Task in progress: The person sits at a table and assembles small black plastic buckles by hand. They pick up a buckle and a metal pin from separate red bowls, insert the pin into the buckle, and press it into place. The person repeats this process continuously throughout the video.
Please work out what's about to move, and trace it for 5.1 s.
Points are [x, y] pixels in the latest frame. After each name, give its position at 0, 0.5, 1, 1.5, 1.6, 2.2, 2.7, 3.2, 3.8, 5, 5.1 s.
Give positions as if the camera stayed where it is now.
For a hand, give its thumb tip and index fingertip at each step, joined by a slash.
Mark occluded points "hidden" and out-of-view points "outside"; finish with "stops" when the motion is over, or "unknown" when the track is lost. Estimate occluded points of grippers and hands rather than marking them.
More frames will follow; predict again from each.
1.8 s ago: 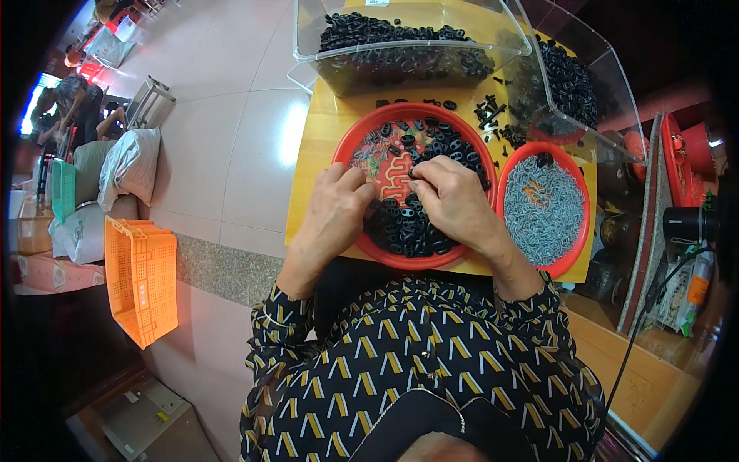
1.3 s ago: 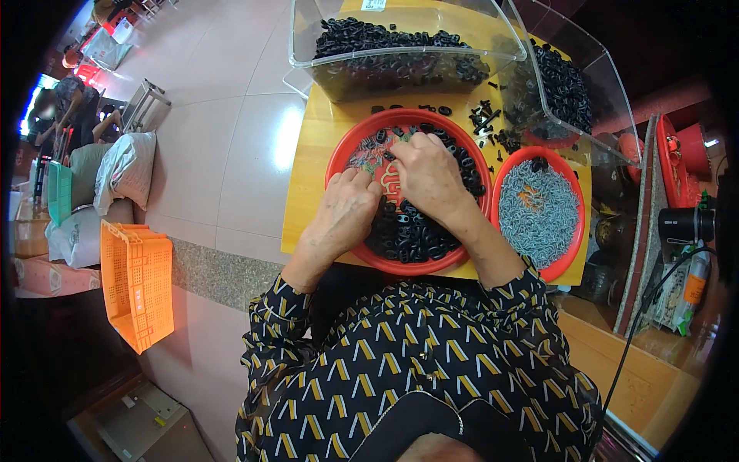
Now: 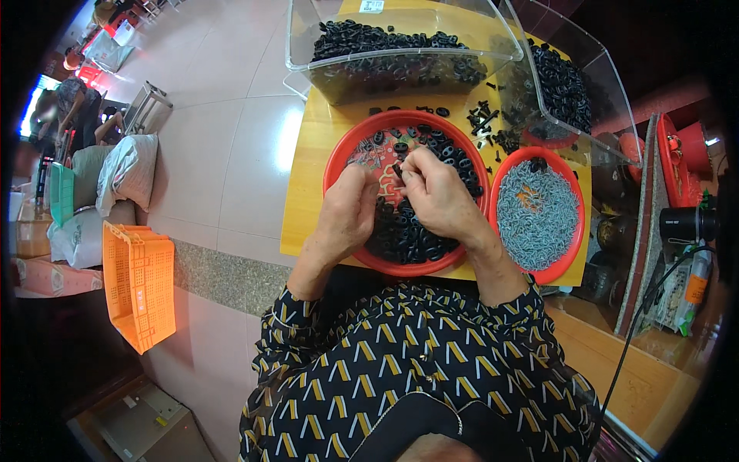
small black plastic buckle insert: [397, 170] [406, 192] [399, 215] [395, 219] [395, 219] [402, 218] [418, 216] [427, 219] [423, 221] [413, 219] [413, 220]
black oval buckle frame: hidden hidden hidden hidden hidden hidden hidden [385, 206] [391, 216] stops
small metal pin: hidden [398, 193] [390, 208] [390, 213] [392, 213] [400, 216] [417, 212] [425, 216] [422, 217] hidden hidden
left hand: [376, 189]/[378, 181] [392, 203]/[396, 192] [374, 209]/[378, 201] [380, 216]/[378, 197] [380, 216]/[378, 197] [395, 220]/[394, 207] [347, 202]/[347, 188] [382, 202]/[381, 195] [387, 218]/[390, 198] [391, 226]/[396, 205] [390, 227]/[396, 206]
right hand: [408, 176]/[410, 174] [409, 198]/[408, 188] [407, 218]/[402, 208] [401, 223]/[404, 214] [401, 223]/[404, 214] [405, 223]/[409, 219] [424, 211]/[417, 207] [433, 215]/[427, 216] [435, 217]/[425, 209] [415, 223]/[418, 214] [415, 224]/[418, 215]

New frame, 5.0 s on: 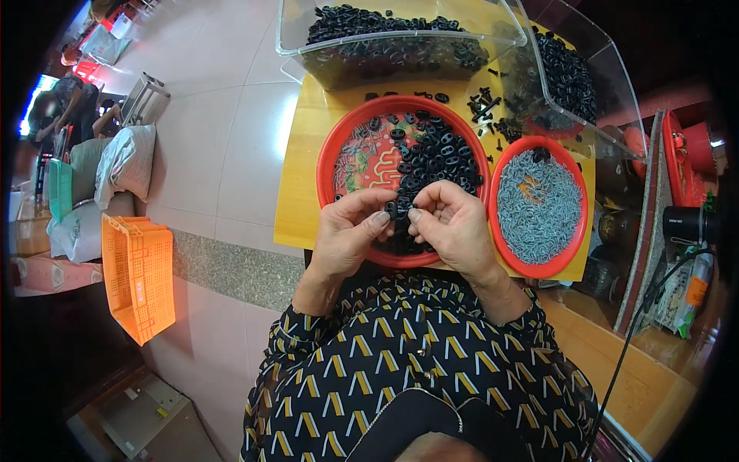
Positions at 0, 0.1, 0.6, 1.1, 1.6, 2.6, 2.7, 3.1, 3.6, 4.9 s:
small black plastic buckle insert: [410, 209] [410, 209] [410, 206] [412, 194] [404, 199] [405, 214] [405, 214] [401, 219] [404, 227] hidden
black oval buckle frame: [389, 210] [389, 211] [389, 207] [394, 208] [393, 216] [395, 219] [395, 218] [394, 221] [399, 227] hidden
left hand: [386, 216]/[392, 194] [386, 217]/[392, 195] [387, 212]/[390, 198] [387, 214]/[386, 202] [397, 232]/[398, 201] [399, 233]/[398, 205] [399, 234]/[400, 206] [394, 234]/[397, 207] [402, 235]/[408, 212] [352, 203]/[353, 185]
right hand: [412, 213]/[415, 204] [412, 214]/[415, 205] [415, 208]/[416, 202] [422, 194]/[419, 189] [413, 200]/[412, 193] [407, 218]/[409, 213] [406, 219]/[409, 214] [407, 223]/[404, 214] [413, 225]/[406, 214] [425, 170]/[423, 162]

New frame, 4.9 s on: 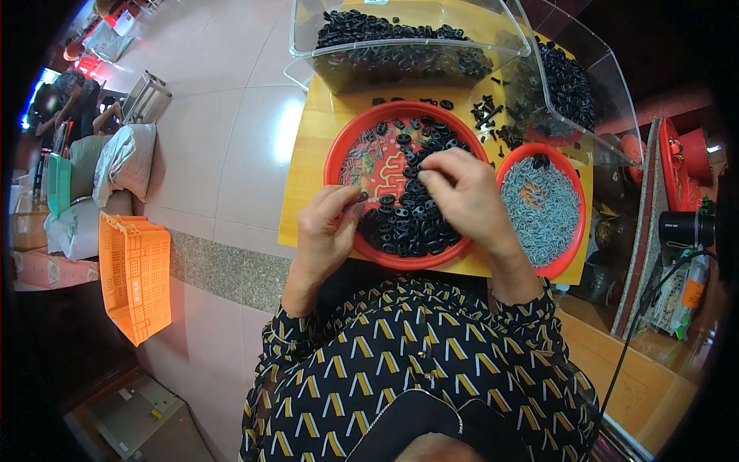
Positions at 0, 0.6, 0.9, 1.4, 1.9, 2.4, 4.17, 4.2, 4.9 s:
small black plastic buckle insert: hidden hidden hidden hidden [369, 198] [396, 202] [408, 206] [408, 206] [442, 194]
small metal pin: hidden hidden hidden hidden [347, 189] [391, 198] [406, 204] [406, 204] [440, 192]
left hand: [357, 205]/[359, 188] [372, 180]/[373, 168] [372, 178]/[373, 167] [333, 173]/[337, 169] [340, 192]/[343, 194] [386, 200]/[388, 204] [399, 207]/[398, 197] [400, 207]/[399, 198] [359, 193]/[360, 182]
right hand: [431, 174]/[428, 166] [407, 187]/[403, 184] [405, 204]/[403, 205] [377, 195]/[372, 192] [383, 194]/[381, 188] [400, 202]/[398, 197] [409, 209]/[413, 209] [410, 209]/[414, 209] [445, 191]/[444, 184]

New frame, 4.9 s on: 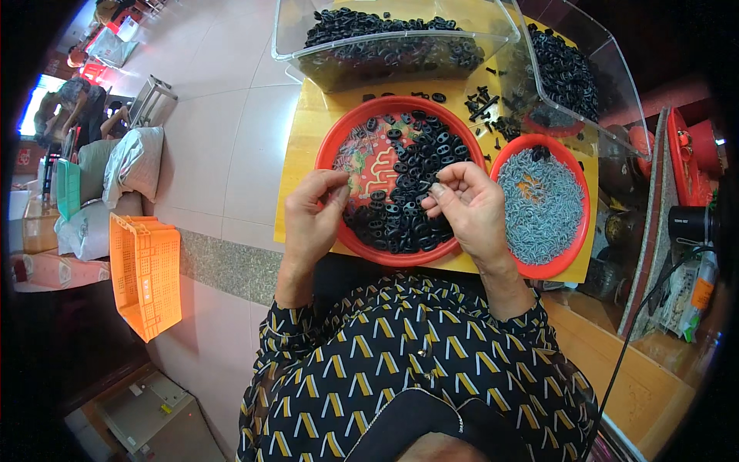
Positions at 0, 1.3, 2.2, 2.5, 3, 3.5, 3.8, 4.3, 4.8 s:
small black plastic buckle insert: [433, 189] [403, 198] [404, 201] [404, 203] [401, 204] [398, 209] [399, 213] [398, 207] [394, 206]
black oval buckle frame: hidden [383, 195] [383, 203] [386, 204] [388, 205] [390, 210] [393, 213] [393, 208] [390, 207]
left hand: [350, 190]/[351, 179] [384, 198]/[381, 185] [382, 210]/[385, 188] [384, 212]/[386, 190] [388, 215]/[389, 194] [386, 217]/[390, 195] [388, 219]/[391, 199] [391, 213]/[395, 194] [387, 219]/[388, 189]
right hand: [436, 186]/[435, 179] [408, 198]/[403, 194] [406, 205]/[407, 201] [407, 206]/[409, 203] [405, 208]/[406, 205] [403, 211]/[398, 202] [404, 213]/[398, 199] [401, 204]/[397, 192] [399, 205]/[398, 203]

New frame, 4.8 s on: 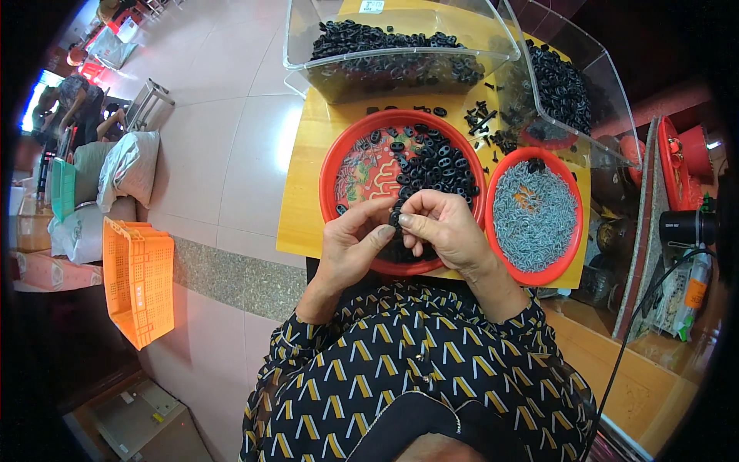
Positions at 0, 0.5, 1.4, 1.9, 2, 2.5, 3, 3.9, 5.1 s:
small black plastic buckle insert: hidden hidden hidden hidden hidden [399, 178] [396, 204] [398, 202] [435, 200]
small metal pin: hidden hidden hidden [374, 192] [373, 192] [377, 193] [387, 200] [397, 198] [432, 197]
left hand: [392, 229]/[393, 200] [359, 202]/[359, 187] [360, 193]/[372, 184] [370, 197]/[370, 194] [370, 198]/[370, 194] [368, 195]/[371, 192] [382, 201]/[384, 201] [392, 203]/[395, 201] [397, 190]/[398, 179]
right hand: [404, 215]/[402, 213] [436, 167]/[432, 161] [403, 160]/[404, 153] [403, 165]/[403, 154] [402, 161]/[400, 154] [403, 176]/[401, 172] [400, 206]/[403, 197] [401, 199]/[400, 197] [440, 196]/[437, 193]

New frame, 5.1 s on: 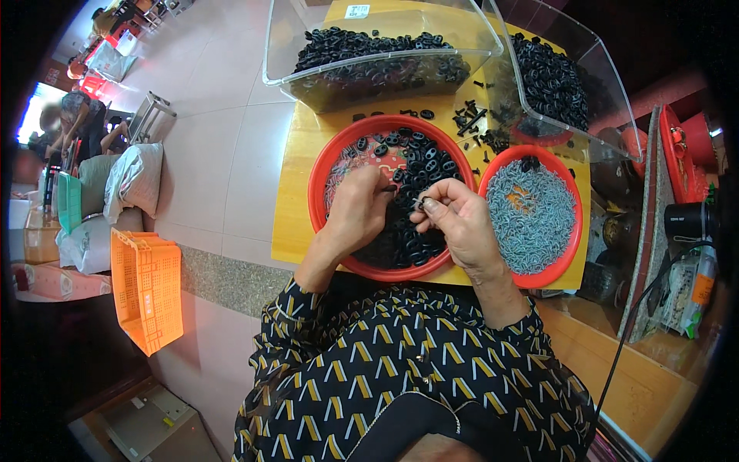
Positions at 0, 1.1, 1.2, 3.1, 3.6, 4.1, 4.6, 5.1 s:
small black plastic buckle insert: [421, 204] [403, 201] [404, 200] [392, 219] [391, 218] [389, 223] [391, 226] [394, 227]
black oval buckle frame: [390, 188] [380, 212] [380, 213] [378, 223] [380, 222] [381, 224] [385, 226] [389, 228]
left hand: [385, 196]/[386, 184] [372, 215]/[370, 204] [373, 216]/[371, 205] [383, 235]/[377, 207] [383, 237]/[379, 210] [383, 236]/[381, 210] [385, 238]/[384, 212] [393, 236]/[391, 217]
right hand: [427, 200]/[424, 198] [409, 199]/[403, 197] [409, 198]/[404, 196] [393, 218]/[394, 217] [391, 218]/[394, 217] [395, 222]/[390, 217] stops

